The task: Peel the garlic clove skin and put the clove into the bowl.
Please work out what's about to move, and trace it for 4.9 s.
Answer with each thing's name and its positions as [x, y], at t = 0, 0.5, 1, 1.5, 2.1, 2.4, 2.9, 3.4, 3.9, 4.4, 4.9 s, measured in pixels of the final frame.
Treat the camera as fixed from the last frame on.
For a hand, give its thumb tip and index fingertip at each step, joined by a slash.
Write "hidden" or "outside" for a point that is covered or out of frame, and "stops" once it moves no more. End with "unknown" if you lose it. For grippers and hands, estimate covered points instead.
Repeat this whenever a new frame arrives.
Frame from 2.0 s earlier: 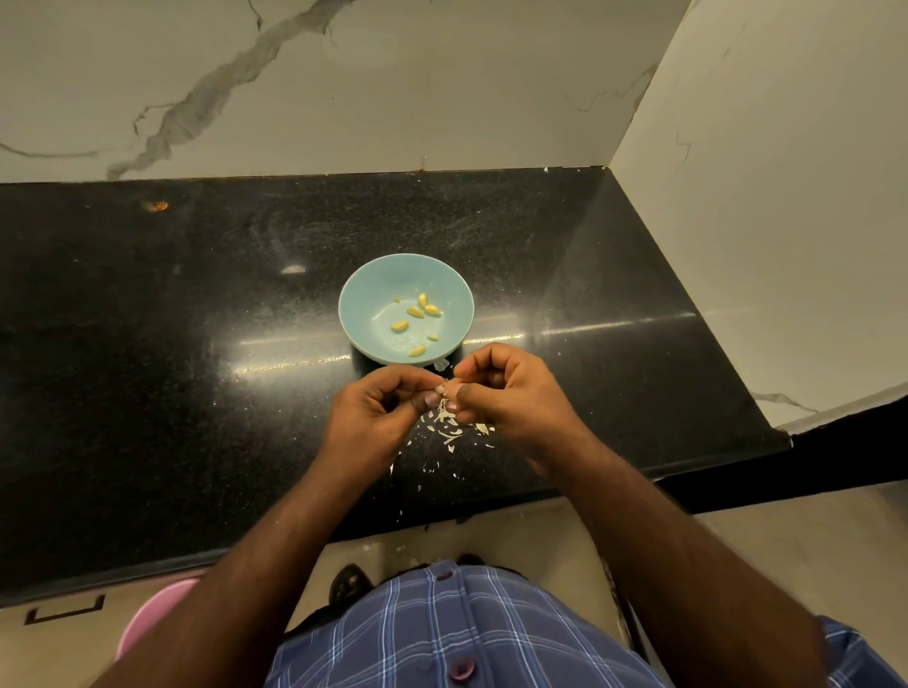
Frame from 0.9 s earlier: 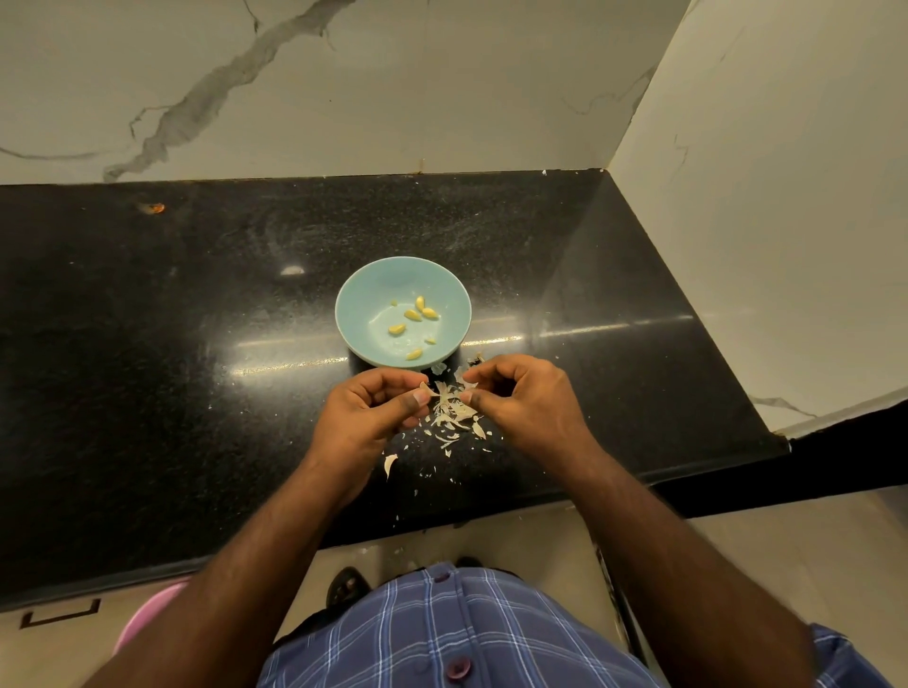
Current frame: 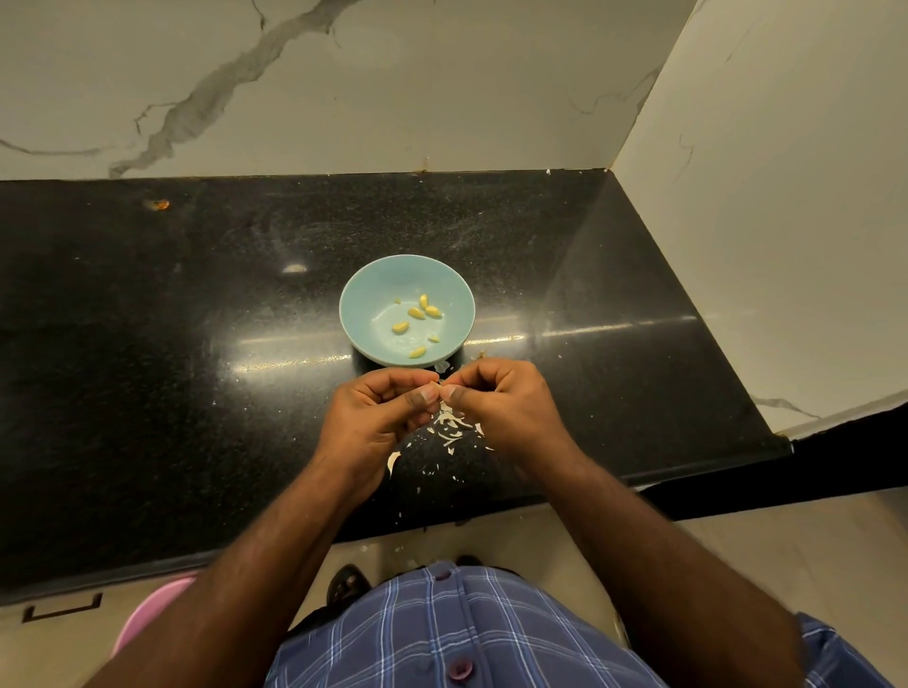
left hand: [432, 394]/[437, 379] [434, 388]/[437, 384] [436, 389]/[438, 377] [433, 393]/[442, 383] [441, 396]/[444, 381] [441, 396]/[447, 380] [449, 386]/[454, 370] [445, 387]/[449, 372] [439, 380]/[440, 368] [445, 396]/[448, 378] [435, 390]/[444, 373]
right hand: [445, 390]/[444, 394] [449, 388]/[445, 393] [448, 389]/[446, 396] [462, 372]/[460, 382] [457, 392]/[458, 372] [454, 389]/[456, 370] [452, 380]/[460, 368] [459, 382]/[461, 363] [459, 379]/[453, 368] [452, 386]/[451, 394] [481, 397]/[466, 389]

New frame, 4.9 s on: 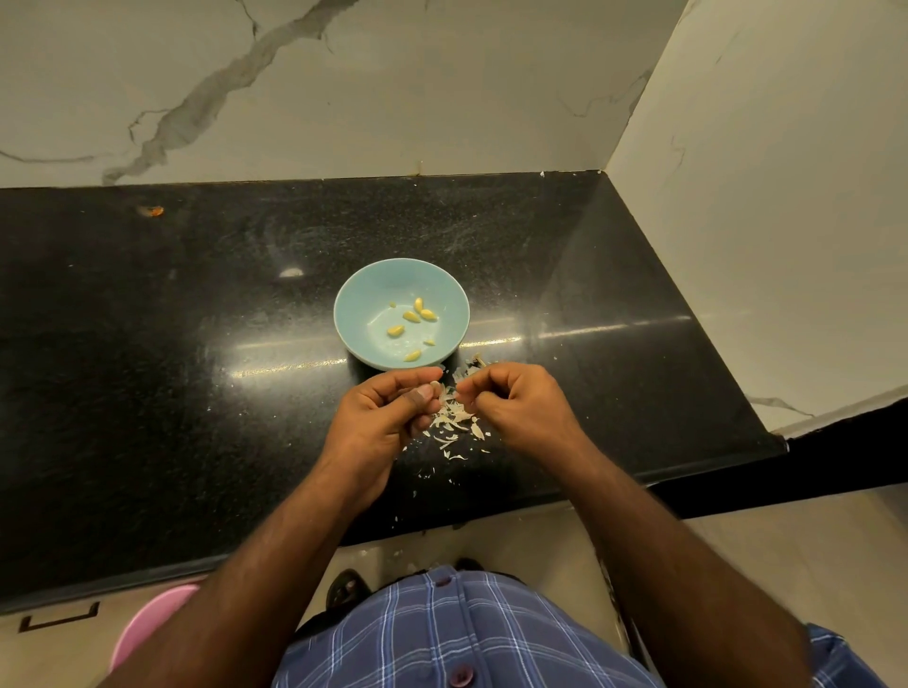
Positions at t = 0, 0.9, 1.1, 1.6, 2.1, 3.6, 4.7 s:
left hand: [429, 393]/[438, 376] [440, 399]/[442, 384] [442, 398]/[442, 387] [444, 402]/[446, 393] [438, 398]/[445, 396] [432, 393]/[433, 378] [444, 402]/[447, 389]
right hand: [475, 400]/[460, 392] [452, 392]/[448, 377] [447, 394]/[447, 377] [448, 393]/[446, 383] [442, 394]/[442, 378] [450, 389]/[452, 376] [448, 397]/[448, 398]

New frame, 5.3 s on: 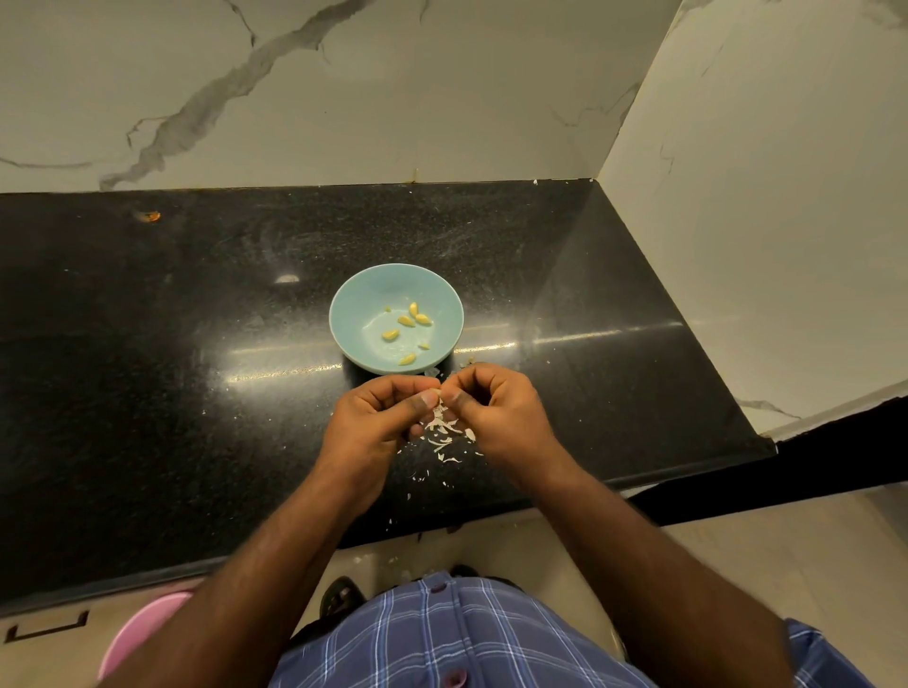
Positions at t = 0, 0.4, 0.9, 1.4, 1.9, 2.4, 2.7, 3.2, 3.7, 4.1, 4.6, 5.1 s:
left hand: [435, 400]/[440, 390] [435, 399]/[440, 393] [434, 394]/[444, 397] [429, 400]/[440, 397] [441, 404]/[442, 392] [435, 409]/[439, 393] [433, 408]/[435, 392] [430, 401]/[434, 390] [434, 400]/[437, 384] [432, 399]/[436, 388] [425, 397]/[426, 386] [422, 396]/[421, 387]
right hand: [445, 393]/[443, 397] [461, 395]/[454, 393] [462, 392]/[451, 388] [446, 394]/[447, 375] [444, 398]/[448, 380] [452, 392]/[447, 383] [454, 395]/[446, 375] [443, 401]/[439, 382] [447, 409]/[444, 386] [441, 390]/[450, 374] stops

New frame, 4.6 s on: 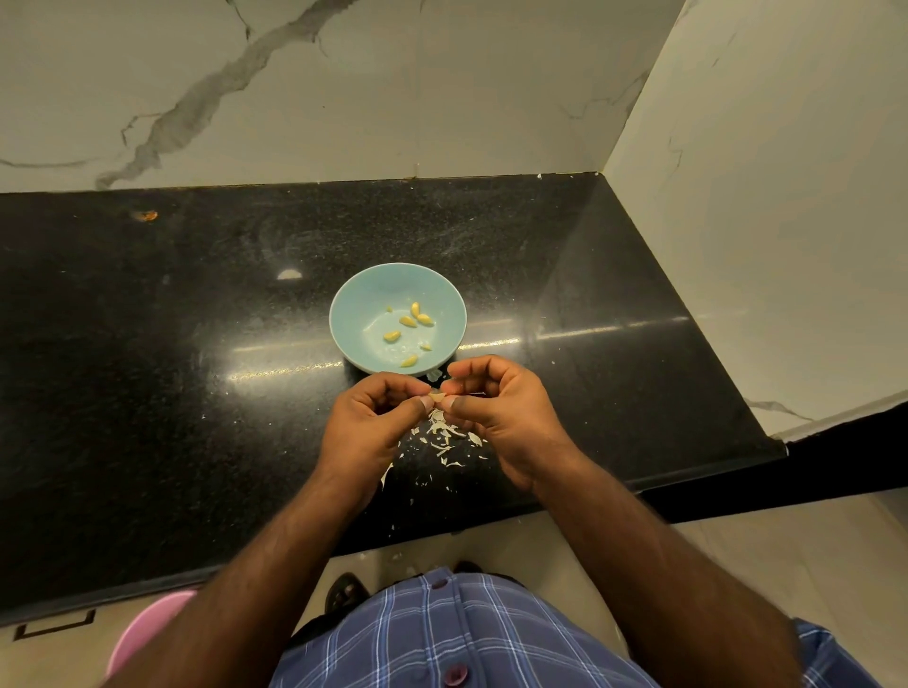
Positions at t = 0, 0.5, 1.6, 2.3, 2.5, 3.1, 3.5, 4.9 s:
small slender garlic clove: [436, 399] [436, 397] [426, 349] [409, 341] stops
curved garlic clove with pale skin: [386, 474] [386, 474] [386, 474] [386, 474] [381, 475] [404, 425] [437, 407] [442, 397]
left hand: [427, 402]/[428, 391] [424, 401]/[423, 392] [375, 402]/[384, 394] [350, 433]/[358, 422] [347, 433]/[356, 422] [403, 431]/[405, 421] [434, 418]/[433, 405] [437, 400]/[436, 391]
right hand: [443, 408]/[448, 376] [450, 396]/[448, 375] [430, 350]/[431, 343] [398, 440]/[399, 437] [376, 463]/[379, 445] [411, 416]/[409, 423] [443, 404]/[440, 386] [449, 391]/[449, 377]

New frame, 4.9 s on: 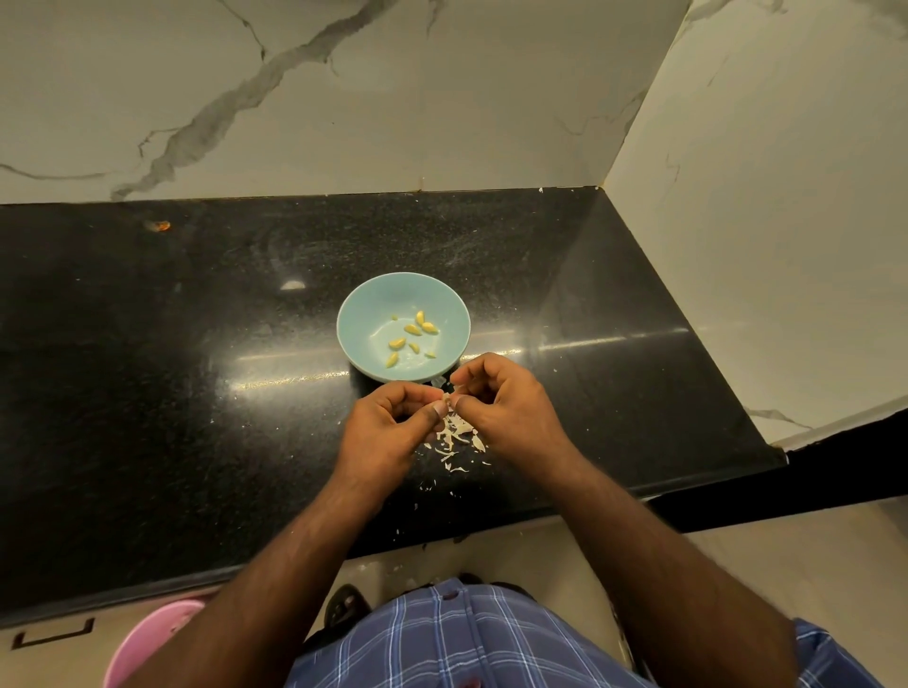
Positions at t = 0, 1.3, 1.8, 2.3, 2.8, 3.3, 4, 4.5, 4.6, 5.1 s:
right hand: [453, 396]/[454, 382] [446, 395]/[442, 388] [445, 407]/[445, 398] [450, 401]/[447, 391] [450, 402]/[448, 394] [450, 408]/[448, 398] [473, 389]/[462, 377] [474, 392]/[462, 379] [456, 394]/[451, 380] [446, 392]/[445, 390]

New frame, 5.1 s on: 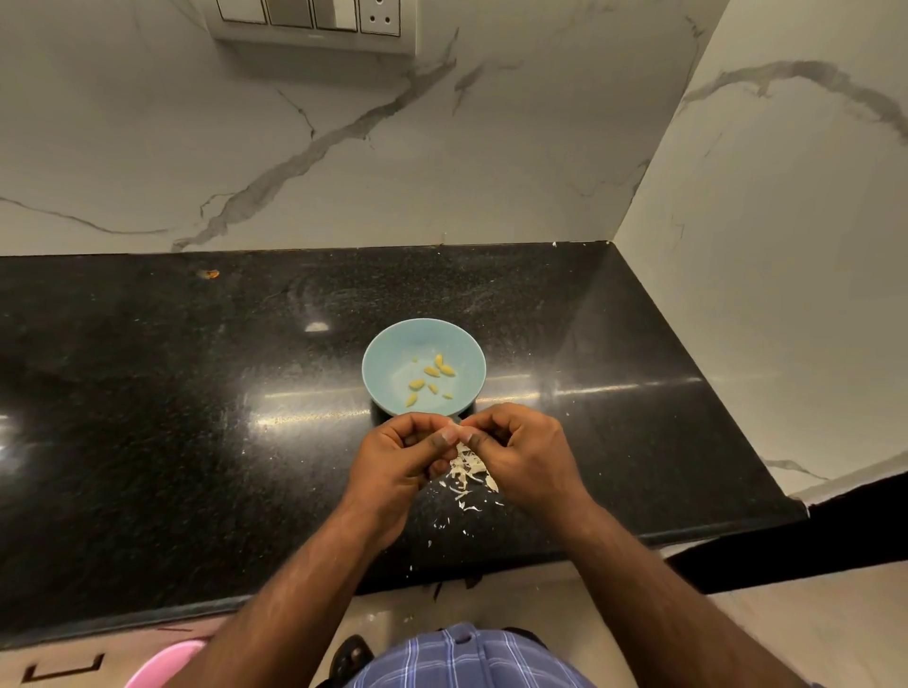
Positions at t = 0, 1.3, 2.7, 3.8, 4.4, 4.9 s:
right hand: [461, 430]/[461, 428] [460, 429]/[454, 426] [469, 435]/[467, 413] [466, 425]/[459, 406] [464, 429]/[460, 420] [478, 426]/[472, 428]

